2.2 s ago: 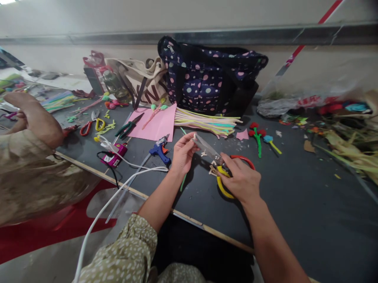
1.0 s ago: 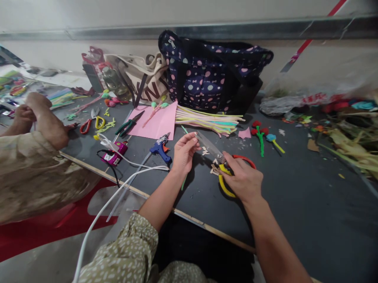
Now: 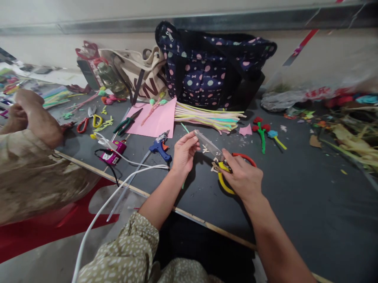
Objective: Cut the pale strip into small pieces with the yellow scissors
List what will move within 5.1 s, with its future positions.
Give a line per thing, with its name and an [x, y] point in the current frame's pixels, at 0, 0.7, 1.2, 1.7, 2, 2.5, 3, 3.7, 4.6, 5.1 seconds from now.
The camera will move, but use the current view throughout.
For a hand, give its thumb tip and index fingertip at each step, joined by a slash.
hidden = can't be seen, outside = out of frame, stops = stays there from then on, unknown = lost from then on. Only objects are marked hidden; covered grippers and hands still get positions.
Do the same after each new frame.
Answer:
small pale strip piece: [196, 133] [196, 134] [194, 132] [193, 131] [188, 131] [189, 133] [192, 131] [197, 132] stops
left hand: [199, 138]/[197, 132] [199, 138]/[197, 132] [198, 137]/[194, 130] [197, 136]/[193, 130] [192, 134]/[187, 123] [192, 136]/[192, 120] [197, 136]/[192, 127] [200, 139]/[197, 128] [202, 139]/[199, 129] [199, 138]/[195, 132]

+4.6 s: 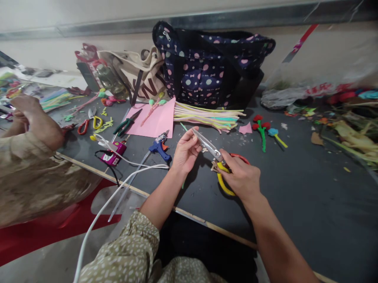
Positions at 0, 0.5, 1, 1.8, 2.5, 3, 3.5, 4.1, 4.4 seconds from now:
scissors with yellow and red handles: [220, 157] [223, 156] [221, 156] [221, 157] [228, 154] [225, 154] [225, 154] [223, 156] [221, 156]
right hand: [219, 164]/[221, 151] [221, 163]/[223, 149] [220, 164]/[223, 149] [219, 163]/[223, 150] [221, 161]/[228, 148] [224, 161]/[228, 147] [223, 162]/[227, 148] [221, 162]/[223, 150] [220, 163]/[222, 150]

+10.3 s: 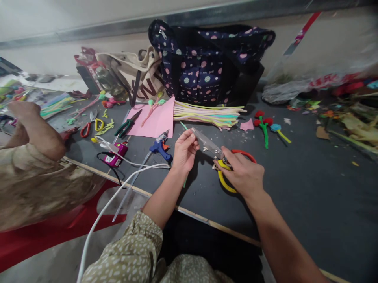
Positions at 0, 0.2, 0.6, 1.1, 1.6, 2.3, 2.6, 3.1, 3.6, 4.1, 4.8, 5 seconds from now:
scissors with yellow and red handles: [221, 155] [221, 155] [222, 155] [229, 150] [221, 155] [221, 155] [222, 155] [231, 150] [245, 145] [250, 141] [244, 142] [257, 142]
small pale strip piece: [193, 131] [193, 131] [194, 131] [193, 130] [192, 131] [192, 131] [192, 131] [193, 132] [201, 143] hidden hidden hidden
left hand: [198, 135]/[193, 131] [197, 135]/[193, 131] [197, 135]/[194, 131] [196, 134]/[193, 127] [195, 134]/[193, 130] [195, 134]/[192, 130] [194, 135]/[192, 130] [196, 134]/[194, 130] [198, 145]/[202, 143] [191, 132]/[191, 125] [201, 142]/[203, 134] [200, 148]/[203, 147]
right hand: [220, 161]/[224, 147] [219, 161]/[224, 147] [219, 162]/[223, 148] [226, 158]/[231, 144] [220, 162]/[224, 146] [221, 163]/[223, 147] [221, 163]/[224, 146] [227, 157]/[232, 146] [238, 152]/[243, 144] [243, 148]/[249, 139] [238, 150]/[244, 139] [251, 148]/[245, 142]

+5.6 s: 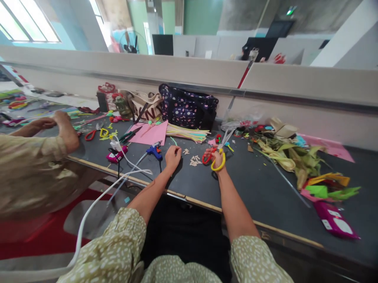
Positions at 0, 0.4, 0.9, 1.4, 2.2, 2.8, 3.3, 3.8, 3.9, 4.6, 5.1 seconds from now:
scissors with yellow and red handles: [220, 149] [220, 147] [220, 147] [221, 146] [208, 149] [211, 149] [209, 148] [207, 149] [207, 149] [199, 156] [198, 157]
small pale strip piece: hidden hidden hidden hidden [198, 154] [200, 153] [201, 155] [201, 155] [200, 154] [184, 140] [182, 140]
left hand: [180, 150]/[181, 151] [186, 150]/[187, 150] [198, 159]/[193, 159] [194, 159]/[192, 160] [198, 153]/[197, 155] [200, 153]/[198, 155] [201, 154]/[200, 157] [202, 156]/[201, 152] [201, 154]/[199, 151] [184, 142]/[182, 141] [183, 142]/[181, 141]
right hand: [212, 152]/[213, 148] [214, 149]/[214, 147] [215, 148]/[215, 147] [215, 148]/[215, 147] [202, 156]/[204, 148] [205, 154]/[207, 148] [203, 155]/[204, 149] [202, 155]/[203, 149] [202, 155]/[204, 148] [201, 160]/[199, 152] [200, 159]/[199, 153]

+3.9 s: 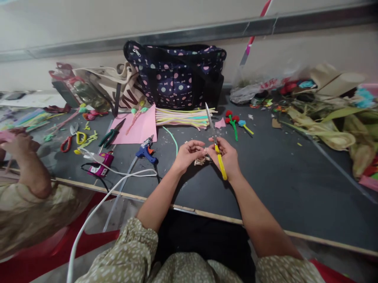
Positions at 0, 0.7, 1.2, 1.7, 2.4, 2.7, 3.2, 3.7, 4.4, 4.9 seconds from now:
scissors with yellow and red handles: [215, 141] [204, 152] [203, 152] [203, 153] [216, 141] [219, 140] stops
small pale strip piece: [205, 150] [178, 136] [176, 135] [176, 136] [172, 137] [183, 143] hidden hidden hidden hidden
left hand: [207, 153]/[204, 145] [179, 139]/[177, 136] [178, 139]/[175, 136] [178, 138]/[176, 136] [174, 137]/[173, 136] [181, 144]/[183, 142] [175, 141]/[178, 138] [198, 148]/[199, 148] [200, 149]/[201, 150] [195, 144]/[197, 141]
right hand: [209, 151]/[210, 140] [208, 156]/[204, 145] [206, 156]/[203, 146] [206, 157]/[202, 147] [215, 150]/[217, 140] stops

